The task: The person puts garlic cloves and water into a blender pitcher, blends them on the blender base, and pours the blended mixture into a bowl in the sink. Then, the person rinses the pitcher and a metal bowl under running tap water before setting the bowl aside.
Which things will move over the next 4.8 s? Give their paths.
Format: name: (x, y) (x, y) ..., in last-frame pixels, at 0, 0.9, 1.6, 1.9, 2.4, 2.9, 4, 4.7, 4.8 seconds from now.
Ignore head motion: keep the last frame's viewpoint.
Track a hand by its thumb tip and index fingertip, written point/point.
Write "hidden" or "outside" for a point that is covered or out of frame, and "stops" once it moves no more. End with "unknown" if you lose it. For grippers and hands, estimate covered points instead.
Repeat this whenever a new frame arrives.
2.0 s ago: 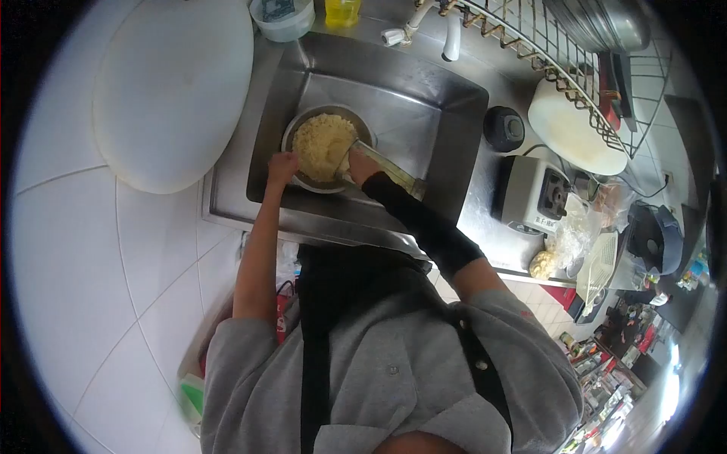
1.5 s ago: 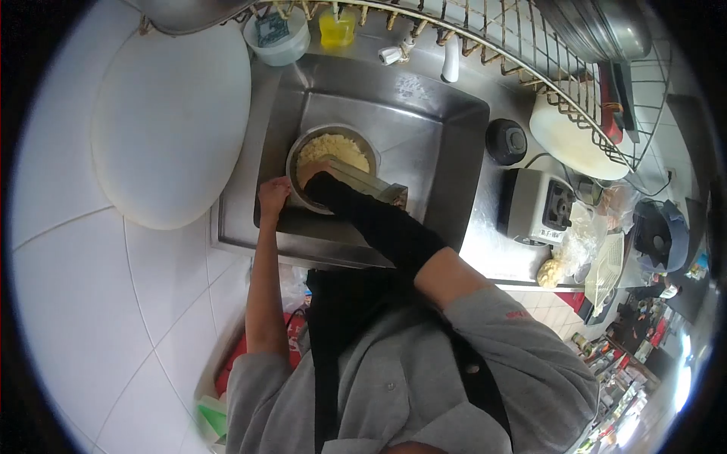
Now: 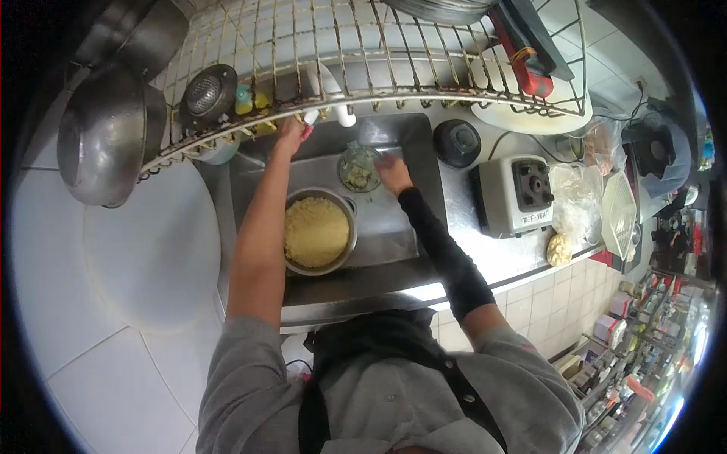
clear blender pitcher: (360, 169) (363, 179) (356, 173) (347, 180) (345, 177) (343, 178) (354, 172) (357, 175) (357, 185)
left hand: (307, 110)/(311, 118) (357, 143)/(362, 143) (341, 164)/(342, 161) (330, 180)/(329, 171) (325, 161)/(325, 150) (322, 173)/(325, 167) (304, 129)/(307, 124) (311, 127)/(304, 122) (315, 161)/(308, 159)
right hand: (374, 161)/(382, 154) (356, 143)/(352, 139) (349, 150)/(348, 150) (344, 153)/(341, 149) (350, 152)/(351, 143) (359, 173)/(361, 175) (365, 208)/(369, 197) (368, 192)/(367, 193) (368, 199)/(372, 198)

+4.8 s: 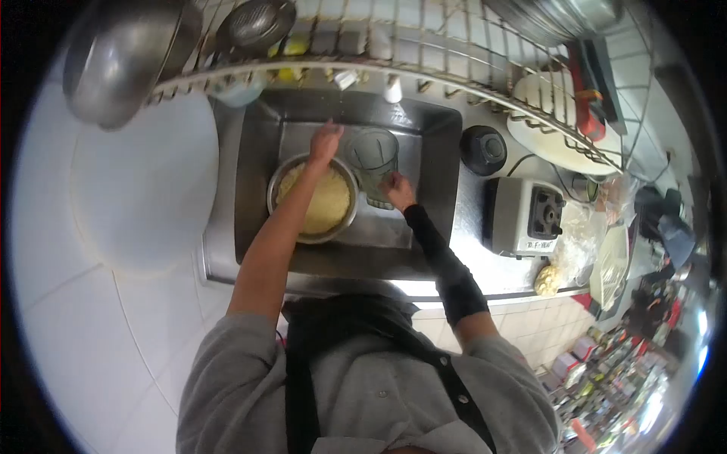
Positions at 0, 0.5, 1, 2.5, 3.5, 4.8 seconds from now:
clear blender pitcher: (374, 163) (357, 217) (344, 212) (592, 291) (585, 278) (585, 278)
small clear plastic garlic bag: (548, 279) (548, 279) (548, 279) (548, 279) (573, 282) (592, 261)
left hand: (338, 127)/(330, 124) (310, 223)/(318, 229) (288, 221)/(303, 216) (591, 288)/(588, 277) (606, 292)/(609, 277) (608, 299)/(626, 280)
right hand: (381, 180)/(385, 180) (334, 220)/(343, 213) (292, 226)/(297, 219) (596, 305)/(583, 310) (592, 301)/(594, 299) (620, 283)/(621, 271)

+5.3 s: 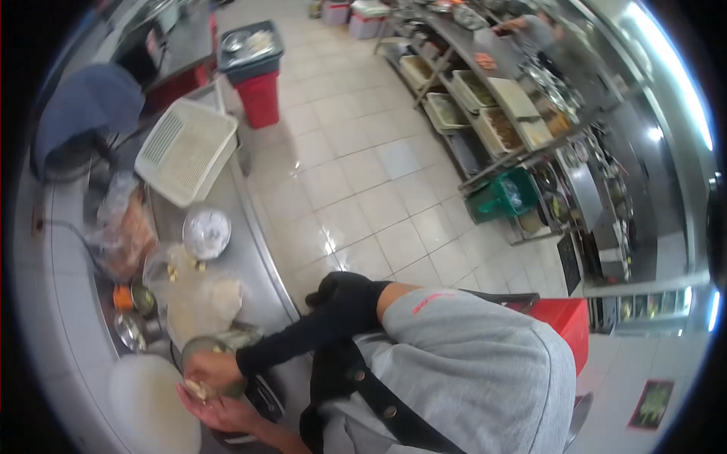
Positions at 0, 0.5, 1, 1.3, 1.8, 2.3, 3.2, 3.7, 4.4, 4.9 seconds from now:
small clear plastic garlic bag: (202, 386) (213, 383) (216, 380) (211, 378) (201, 381) (199, 390) (199, 396) (197, 386) stops
left hand: (204, 392)/(180, 384) (218, 408)/(187, 391) (218, 399)/(203, 385) (213, 378)/(189, 375) (172, 394)/(177, 384) (187, 410)/(181, 401) (211, 418)/(199, 418) (201, 420)/(192, 413) (209, 399)/(185, 406) (203, 399)/(189, 399)
right hand: (197, 386)/(195, 383) (197, 370)/(190, 373) (210, 369)/(200, 371) (202, 364)/(195, 368) (208, 353)/(187, 350) (205, 361)/(193, 359) (186, 359)/(184, 354) (208, 344)/(187, 346) (214, 365)/(213, 361) (232, 369)/(222, 364)

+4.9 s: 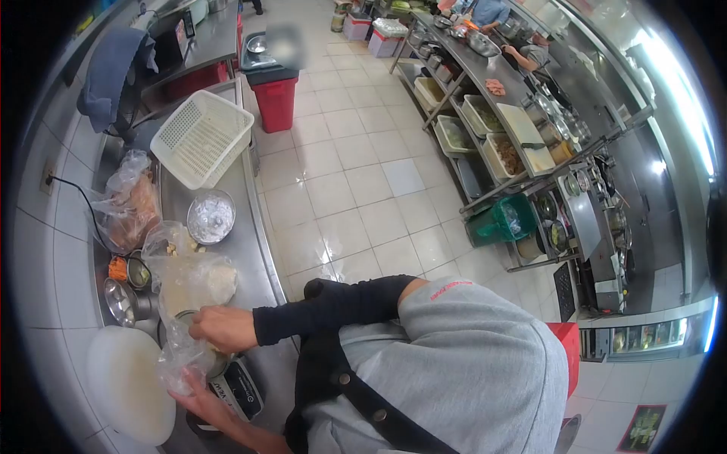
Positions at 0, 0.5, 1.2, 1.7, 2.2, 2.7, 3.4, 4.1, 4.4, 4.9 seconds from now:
small clear plastic garlic bag: (184, 356) (185, 353) (175, 358) outside outside hidden hidden hidden hidden hidden
left hand: (182, 371)/(169, 371) (197, 361)/(170, 361) (181, 362)/(162, 357) outside outside outside (122, 316)/(117, 296) (162, 281)/(165, 275) (177, 257)/(175, 244) (173, 250)/(158, 232)
right hand: (217, 344)/(208, 338) (218, 334)/(208, 328) (204, 342)/(179, 335) (186, 283)/(181, 279) (219, 304)/(218, 304) (226, 286)/(224, 289) (179, 242)/(175, 240) (187, 247)/(185, 246) (194, 250)/(198, 247) (178, 244)/(182, 242)

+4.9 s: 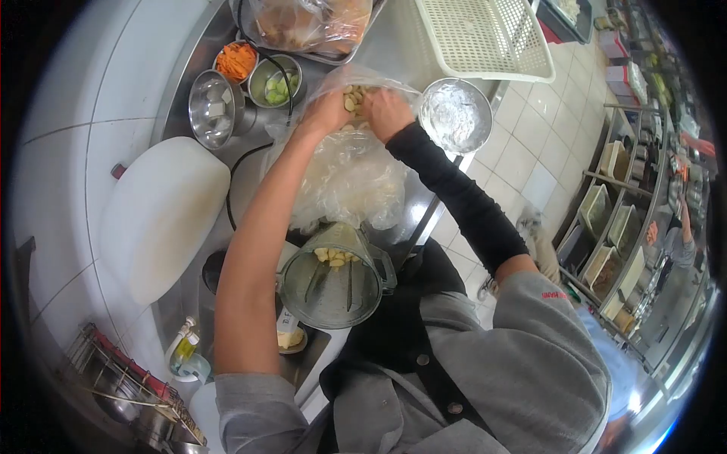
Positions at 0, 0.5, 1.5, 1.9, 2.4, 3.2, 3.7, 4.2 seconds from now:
large clear plastic garlic bag: (361, 100) (354, 94) (327, 105) (365, 175) (365, 175) (345, 116) (356, 112) (337, 115)
handful of peeled garlic cloves: (354, 100) (352, 104) (337, 112) (333, 278) hidden hidden hidden hidden
left hand: (352, 106)/(349, 67) (345, 114)/(347, 73) (338, 130)/(343, 111) (333, 301)/(313, 245) (323, 323)/(319, 288) (299, 120)/(293, 97) (325, 149)/(330, 143) (314, 144)/(303, 137)
right hand: (368, 106)/(373, 106) (360, 108)/(364, 84) (341, 129)/(339, 103) (364, 285)/(333, 250) (374, 249)/(366, 235) (380, 99)/(388, 71) (368, 143)/(368, 139) (346, 143)/(348, 136)

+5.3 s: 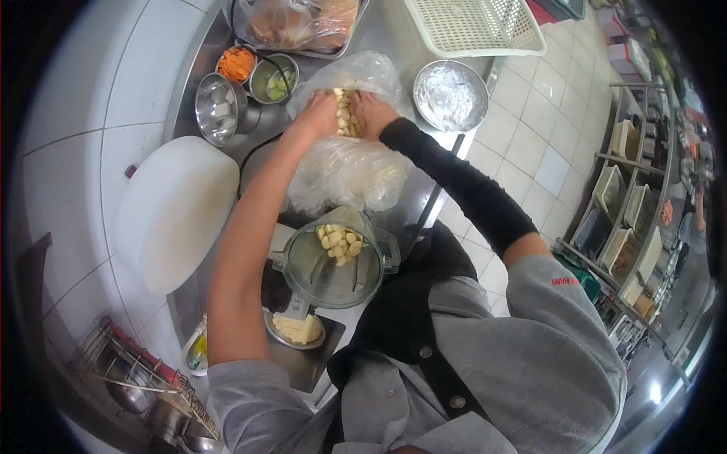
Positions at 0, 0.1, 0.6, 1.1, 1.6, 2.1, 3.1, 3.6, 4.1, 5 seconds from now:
large clear plastic garlic bag: (348, 91) (349, 94) (348, 92) (348, 92) (348, 92) (348, 92) (337, 89) (346, 82) (347, 82) (334, 97)
handful of peeled garlic cloves: (345, 113) (348, 118) (343, 103) (318, 158) hidden hidden hidden hidden hidden hidden
left hand: (334, 115)/(333, 100) (327, 123)/(325, 105) (347, 117)/(345, 85) (302, 177)/(307, 115) (332, 300)/(318, 264) (331, 107)/(341, 82) (337, 58)/(340, 36) (349, 45)/(378, 25) (363, 54)/outside (315, 145)/(298, 118)
right hand: (353, 114)/(354, 102) (363, 133)/(366, 115) (341, 121)/(350, 89) (335, 166)/(314, 125) (367, 267)/(349, 257) (400, 131)/(400, 122) (381, 98)/(379, 89) (366, 91)/(364, 65) (363, 117)/(348, 93) (343, 126)/(344, 116)

